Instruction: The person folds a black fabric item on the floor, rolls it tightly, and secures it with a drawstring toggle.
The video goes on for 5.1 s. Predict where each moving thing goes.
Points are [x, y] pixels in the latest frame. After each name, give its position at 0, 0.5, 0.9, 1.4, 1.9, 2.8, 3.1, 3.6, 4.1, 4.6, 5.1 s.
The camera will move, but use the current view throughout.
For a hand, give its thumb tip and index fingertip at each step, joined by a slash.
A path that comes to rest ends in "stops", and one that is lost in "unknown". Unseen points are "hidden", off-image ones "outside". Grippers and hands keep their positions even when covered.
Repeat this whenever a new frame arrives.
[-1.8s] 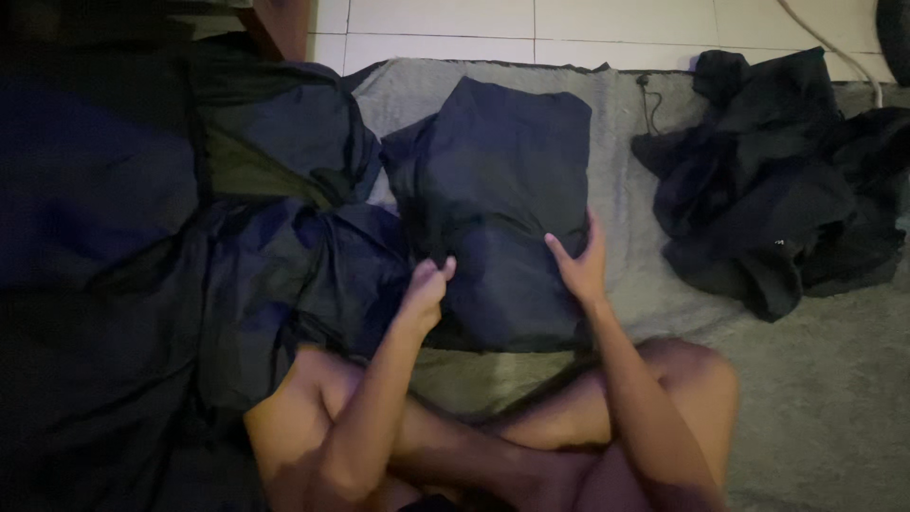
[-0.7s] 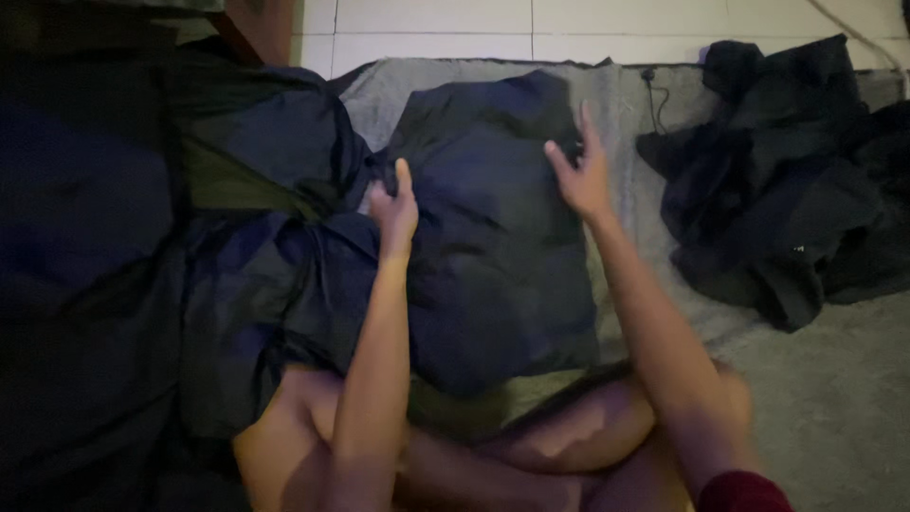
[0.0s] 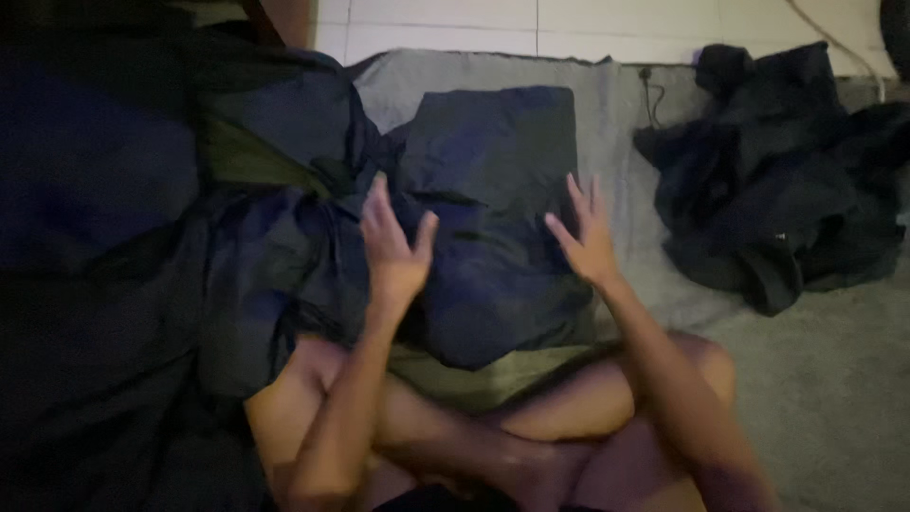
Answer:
dark navy fabric sheet: [492, 225] [503, 224] [525, 198] [520, 181] [526, 176] [531, 185] [535, 191] [532, 188] [537, 184] [534, 185] [554, 193]
small black stuff sack: [737, 242] [737, 242] [737, 242] [737, 242] [737, 242] [737, 242] [737, 242] [737, 242] [737, 242] [737, 242] [766, 225]
left hand: [435, 222]/[384, 184] [466, 214]/[430, 218] [534, 342]/[554, 330] [442, 192]/[405, 143] [480, 254]/[470, 238] [487, 309]/[520, 240] [455, 226]/[458, 205] [535, 318]/[538, 237] [517, 308]/[555, 261] [504, 343]/[544, 317] [526, 315]/[539, 246]
right hand: [548, 223]/[574, 179] [557, 253]/[596, 225] [540, 122]/[536, 119] [560, 224]/[598, 243] [574, 186]/[598, 167] [590, 245]/[626, 206] [603, 243]/[648, 189] [561, 266]/[585, 203] [534, 279]/[550, 228] [542, 267]/[569, 213] [650, 215]/[663, 212]

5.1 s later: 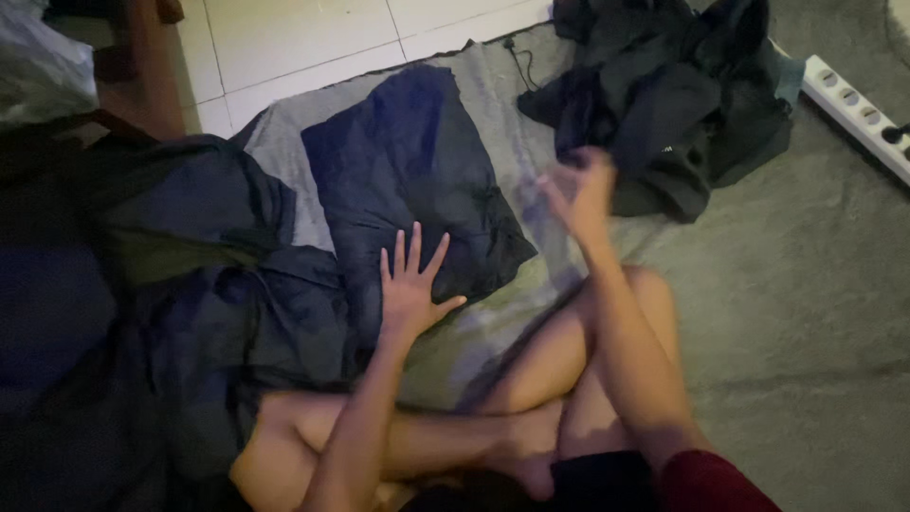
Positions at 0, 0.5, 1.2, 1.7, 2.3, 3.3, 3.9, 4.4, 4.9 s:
dark navy fabric sheet: [412, 199] [417, 196] [357, 192] stops
small black stuff sack: [643, 149] [579, 155] [457, 217] [466, 219] [464, 224] [423, 236] [403, 240] [420, 228] [421, 240]
left hand: [466, 307]/[450, 243] [471, 297]/[445, 237] [364, 248]/[369, 231] [393, 278]/[402, 273] [422, 277]/[431, 256] [321, 253]/[326, 238] [259, 274]/[279, 226] [379, 272]/[370, 234] [293, 287]/[264, 226]
right hand: [533, 179]/[548, 172] [497, 221]/[505, 184] [463, 270]/[451, 255] [463, 262]/[455, 252] [450, 273]/[430, 255] [478, 187]/[496, 182] [493, 203]/[486, 167] [490, 185]/[481, 192] [532, 171]/[475, 179]

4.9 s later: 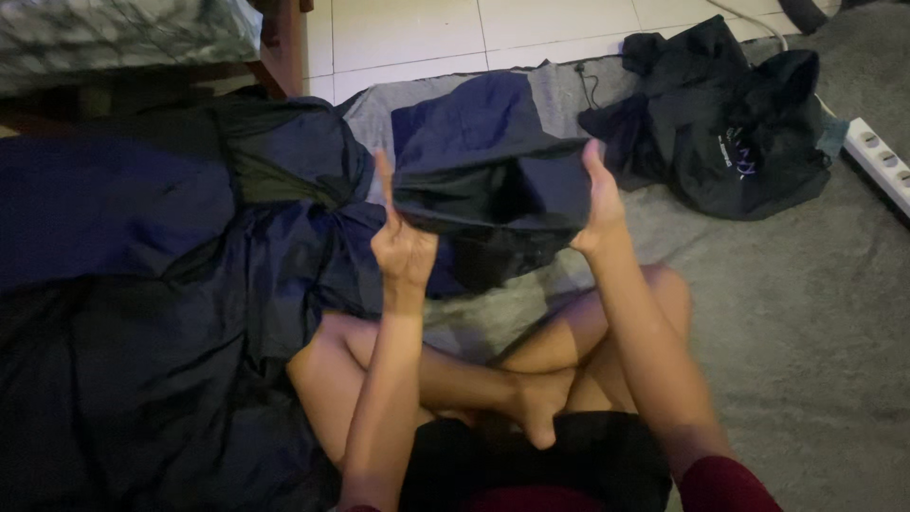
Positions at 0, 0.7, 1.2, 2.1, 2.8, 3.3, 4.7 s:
dark navy fabric sheet: [462, 128] [462, 128] [462, 128] [481, 166] [471, 156] [474, 179] [467, 184]
small black stuff sack: [491, 192] [607, 109] [604, 146] [609, 169] stops
left hand: [389, 205]/[376, 157] [486, 83]/[537, 88] [568, 201]/[556, 156] [480, 302]/[480, 244] [454, 237]/[460, 225] [463, 264]/[466, 244] [468, 230]/[449, 258]
right hand: [589, 155]/[541, 157] [778, 45]/[715, 44] [629, 175]/[663, 149] [507, 278]/[488, 225] [500, 228]/[494, 219] [504, 251]/[497, 246] [473, 265]/[494, 245]

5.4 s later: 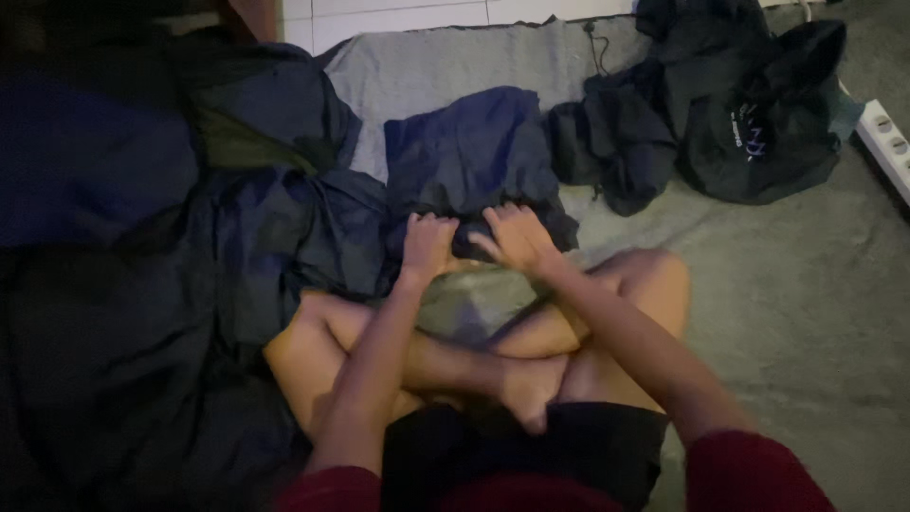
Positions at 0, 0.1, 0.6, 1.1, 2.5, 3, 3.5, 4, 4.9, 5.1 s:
dark navy fabric sheet: [476, 178] [477, 177] [475, 174] [480, 184] [482, 196] [481, 199] stops
left hand: [480, 278]/[459, 241] [479, 271]/[462, 243] [466, 265]/[461, 214] [468, 264]/[463, 229] [466, 283]/[451, 214] [475, 275]/[446, 228] [468, 272]/[446, 224] [472, 274]/[444, 231] [476, 257]/[464, 223] [476, 255]/[462, 219]
right hand: [466, 247]/[487, 228] [484, 281]/[490, 221] [488, 251]/[506, 234] [510, 265]/[503, 215] [494, 260]/[509, 244] [503, 261]/[509, 234] [488, 276]/[513, 218] [511, 265]/[515, 233] [499, 261]/[510, 232] [495, 259]/[499, 206]

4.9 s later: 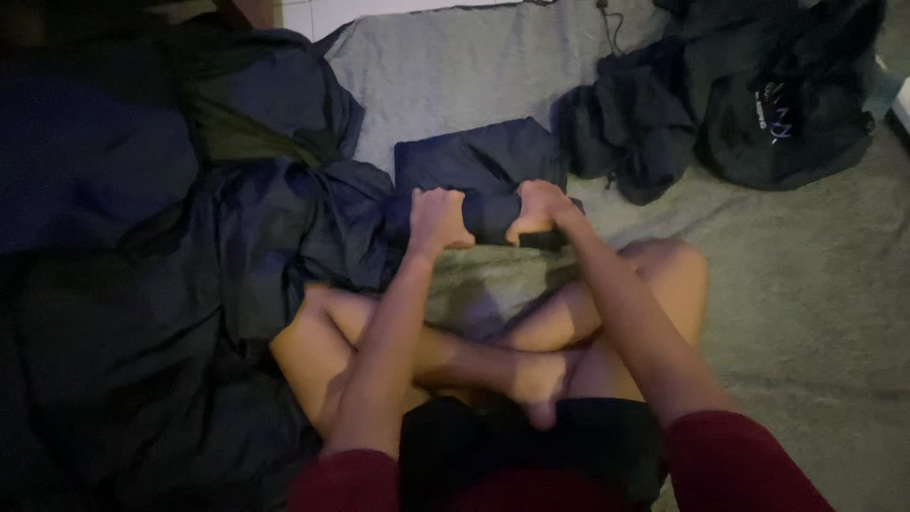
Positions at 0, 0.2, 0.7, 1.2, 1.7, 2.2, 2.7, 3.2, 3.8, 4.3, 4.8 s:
dark navy fabric sheet: [483, 196] [487, 194] [485, 190] [484, 211] [482, 203] [491, 196] [484, 193] [491, 175] [484, 187] [505, 185] [487, 158]
left hand: [481, 247]/[468, 212] [481, 245]/[466, 208] [469, 249]/[464, 197] [484, 265]/[468, 216] [474, 256]/[470, 194] [483, 224]/[470, 200] [492, 239]/[478, 177] [497, 209]/[478, 171] [489, 220]/[479, 181] [506, 226]/[495, 178] [519, 246]/[482, 163]
right hand: [504, 251]/[516, 220] [500, 249]/[504, 194] [500, 241]/[504, 204] [492, 262]/[501, 225] [491, 246]/[497, 207] [509, 244]/[493, 179] [489, 232]/[498, 197] [500, 196]/[549, 209] [487, 196]/[493, 172] [494, 196]/[508, 151] [467, 206]/[528, 125]

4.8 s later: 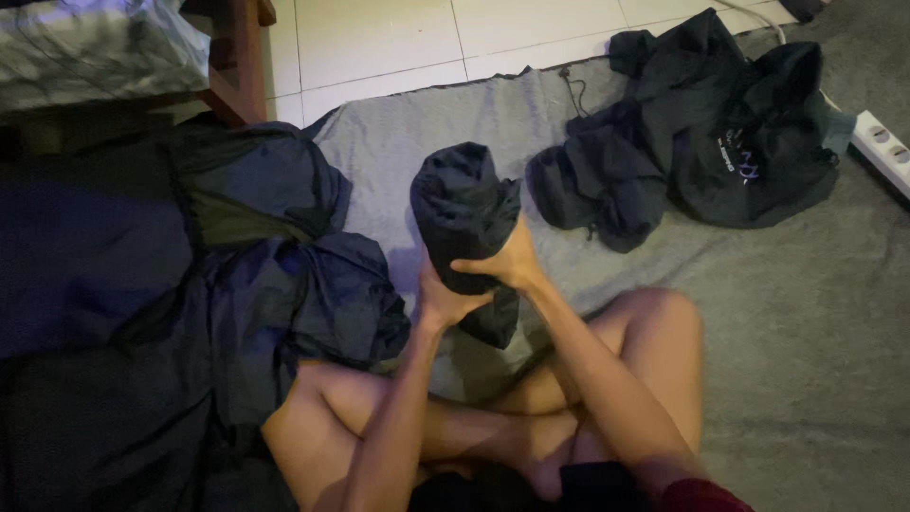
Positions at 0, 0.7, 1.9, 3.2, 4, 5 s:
dark navy fabric sheet: [466, 228] [551, 223] [543, 216] [547, 180] [510, 228] [483, 249]
small black stuff sack: [600, 185] [600, 185] [427, 188] [409, 243] [471, 267] [477, 207]
left hand: [505, 309]/[462, 232] [551, 164]/[564, 153] [432, 217]/[427, 182] [499, 255]/[478, 167] [488, 210]/[466, 124] [457, 262]/[451, 288]
right hand: [450, 275]/[503, 193] [563, 208]/[559, 201] [590, 191]/[563, 193] [536, 195]/[556, 173] [485, 243]/[497, 202] [479, 232]/[493, 197]

